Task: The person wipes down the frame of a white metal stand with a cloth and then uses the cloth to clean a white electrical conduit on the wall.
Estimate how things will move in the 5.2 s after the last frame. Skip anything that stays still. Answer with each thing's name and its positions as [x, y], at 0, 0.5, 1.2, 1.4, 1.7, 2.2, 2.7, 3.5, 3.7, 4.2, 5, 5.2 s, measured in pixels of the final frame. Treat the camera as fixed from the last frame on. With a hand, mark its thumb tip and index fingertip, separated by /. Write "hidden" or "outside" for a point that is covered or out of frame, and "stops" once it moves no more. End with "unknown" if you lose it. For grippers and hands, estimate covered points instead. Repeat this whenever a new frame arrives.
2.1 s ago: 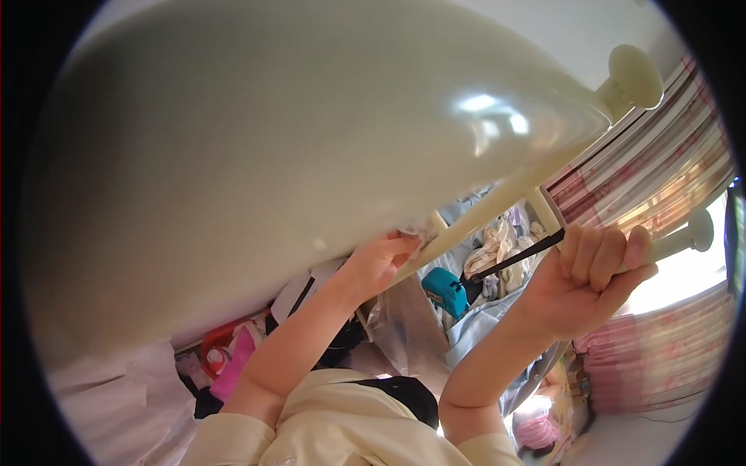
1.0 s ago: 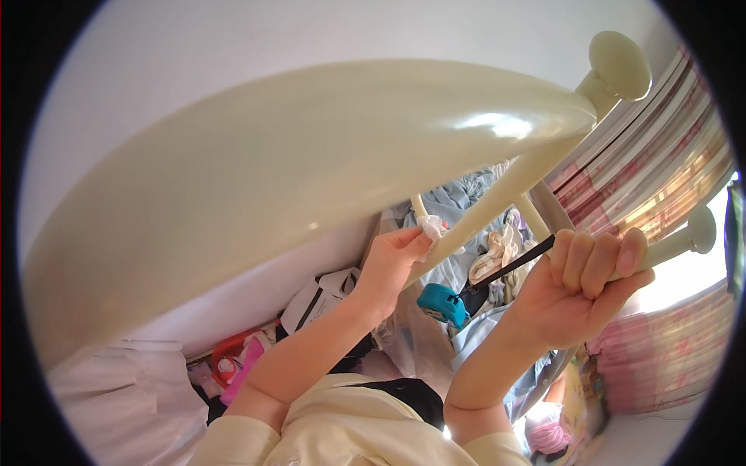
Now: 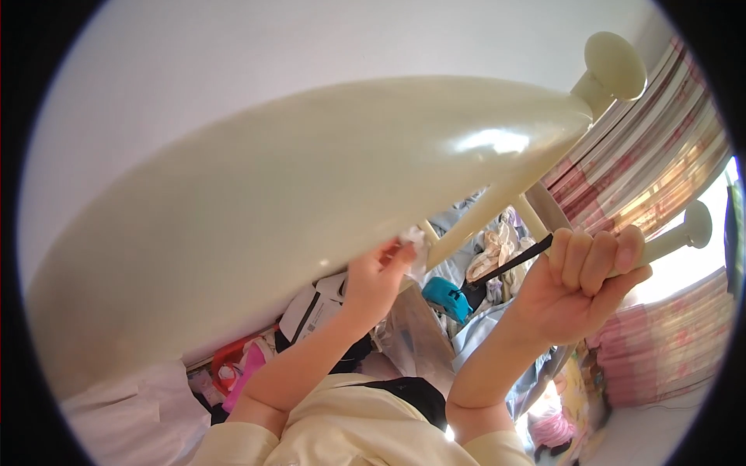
small white wiping cloth: [415, 247] [434, 248] [416, 201] [422, 214] [424, 232] [415, 197] hidden hidden hidden hidden [422, 216] [414, 206]
left hand: [409, 244]/[413, 238] [415, 259]/[431, 236] [396, 212]/[419, 195] [400, 233]/[423, 212] [411, 246]/[429, 234] [397, 210]/[419, 189] [391, 215]/[420, 199] [398, 227]/[422, 210] [394, 205]/[420, 188] [399, 235]/[425, 213] [402, 212]/[429, 192] [397, 195]/[422, 179]

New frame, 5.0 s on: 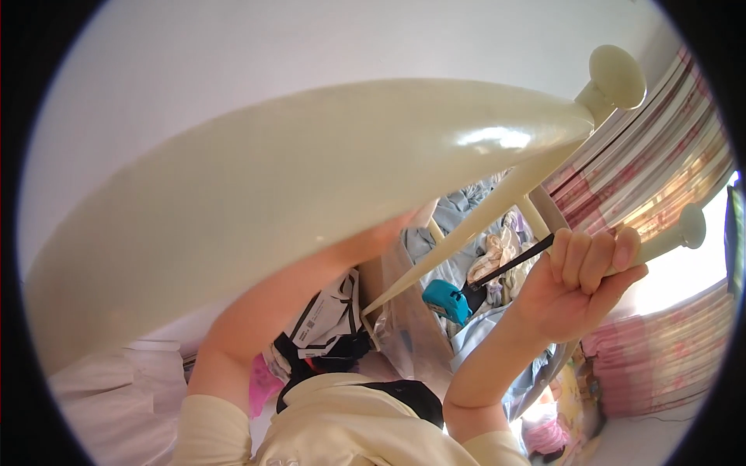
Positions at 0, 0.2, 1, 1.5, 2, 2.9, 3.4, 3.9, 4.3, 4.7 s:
small white wiping cloth: [424, 214] [417, 204] [427, 233] [423, 210] [438, 237] [422, 217] [425, 239] [421, 211] [422, 229] [402, 225]
left hand: [404, 210]/[432, 191] [400, 193]/[425, 178] [416, 251]/[431, 232] [402, 203]/[418, 185] [422, 243]/[438, 225] [411, 207]/[421, 198] [416, 257]/[435, 235] [404, 215]/[410, 211] [407, 231]/[425, 220] [390, 233]/[397, 216]

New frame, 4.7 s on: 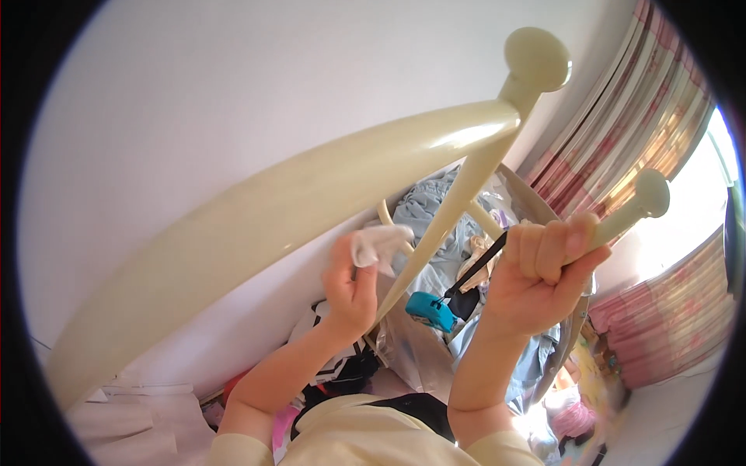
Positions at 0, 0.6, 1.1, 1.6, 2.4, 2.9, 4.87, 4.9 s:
small white wiping cloth: [379, 245] [464, 216] [459, 203] [472, 212] [359, 238] [427, 332] [491, 141] [487, 148]
left hand: [369, 253]/[374, 237] [453, 231]/[461, 196] [466, 231]/[451, 159] [463, 256]/[462, 181] [370, 253]/[353, 204] [438, 333]/[439, 299] [416, 244]/[411, 198] [416, 244]/[412, 199]
right hand: [617, 253]/[570, 248] [604, 261]/[548, 246] [598, 262]/[537, 243] [589, 251]/[535, 235] [595, 252]/[546, 206] [458, 339]/[475, 324] [486, 144]/[491, 136] [485, 156]/[487, 145]

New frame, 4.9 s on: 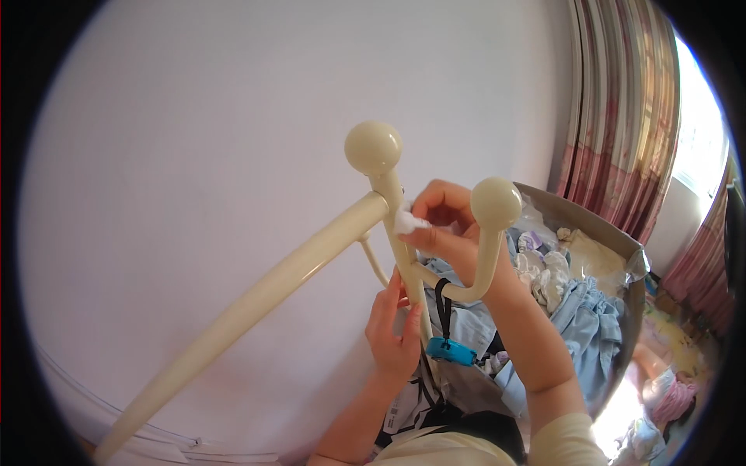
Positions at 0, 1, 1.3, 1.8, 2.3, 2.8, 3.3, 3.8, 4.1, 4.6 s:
small white wiping cloth: [408, 220] [442, 234] [491, 229] [383, 304] [392, 187] [395, 239] [428, 305] [433, 268] [435, 321] [431, 338]
left hand: [414, 303]/[397, 270] [414, 301]/[390, 263] [420, 337]/[394, 300] [379, 313]/[374, 283] [381, 225]/[380, 202] [383, 246]/[378, 224] [429, 320]/[421, 308] [439, 283]/[412, 261] [436, 331]/[421, 313] [438, 348]/[428, 335]
right hand: [404, 230]/[411, 216] [443, 241]/[445, 229] [492, 253]/[491, 227] [490, 330]/[517, 308] [545, 267]/[480, 261] [555, 243]/[489, 243] [550, 245]/[486, 220] [556, 241]/[490, 212] [549, 250]/[483, 217] [554, 245]/[487, 218]

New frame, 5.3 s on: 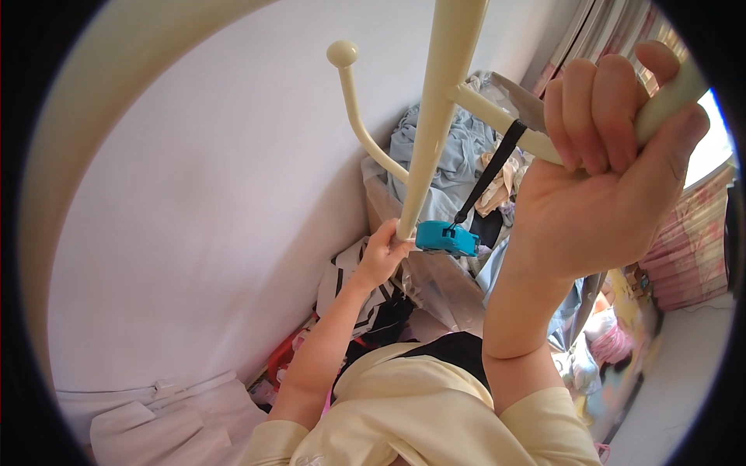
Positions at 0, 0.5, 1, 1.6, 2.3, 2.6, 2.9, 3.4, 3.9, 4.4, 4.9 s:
small white wiping cloth: [400, 238] [396, 244] [392, 250] [373, 269] [356, 136] [386, 153] [405, 170] [385, 139] [372, 162] [359, 185] [365, 193]
left hand: [411, 246]/[411, 235] [399, 264]/[398, 259] [405, 248]/[400, 239] [378, 267]/[375, 262] [349, 139]/[348, 124] [382, 172]/[383, 153] [407, 200]/[409, 174] [375, 156]/[385, 140] [387, 182]/[394, 180] [347, 164]/[362, 146] [379, 182]/[389, 177]
right hand: [696, 137]/[641, 48] [698, 141]/[638, 40] [693, 136]/[629, 37] [692, 132]/[606, 34] [696, 141]/[623, 44] [690, 132]/[626, 39] [696, 133]/[637, 48] [691, 117]/[634, 44] [672, 111]/[610, 47] [650, 95]/[594, 45] [650, 100]/[599, 41]

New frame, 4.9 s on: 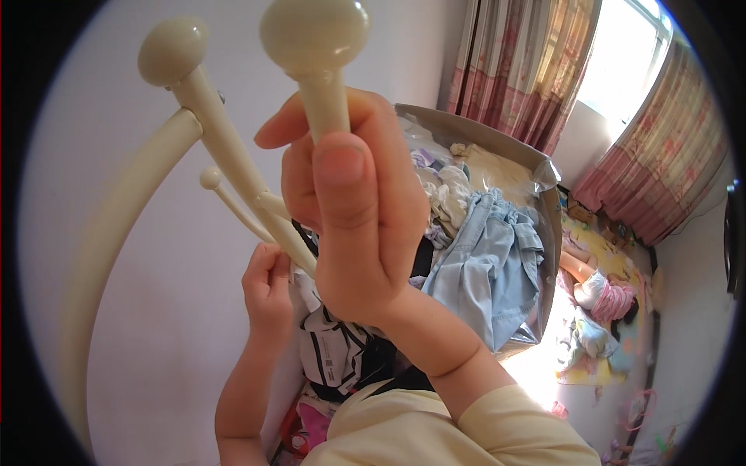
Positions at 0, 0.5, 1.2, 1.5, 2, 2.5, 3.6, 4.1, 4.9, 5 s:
small white wiping cloth: [280, 269] [286, 274] [291, 275] [293, 276] [297, 276] [249, 211] [259, 247] [253, 285] [219, 257] [203, 252]
left hand: [282, 259]/[289, 253] [274, 257]/[277, 250] [240, 232]/[246, 222] [265, 250]/[271, 240] [286, 263]/[292, 255] [243, 229]/[249, 205] [250, 261]/[253, 252] [239, 289]/[242, 277] [210, 263]/[211, 239] [190, 261]/[192, 234]
right hand: [321, 146]/[279, 121] [307, 156]/[266, 126] [300, 144]/[267, 119] [300, 144]/[272, 115] [316, 155]/[273, 124] [370, 137]/[296, 130] [176, 247]/[191, 180] [151, 338]/[133, 302] [146, 369]/[112, 317] [145, 379]/[109, 315]

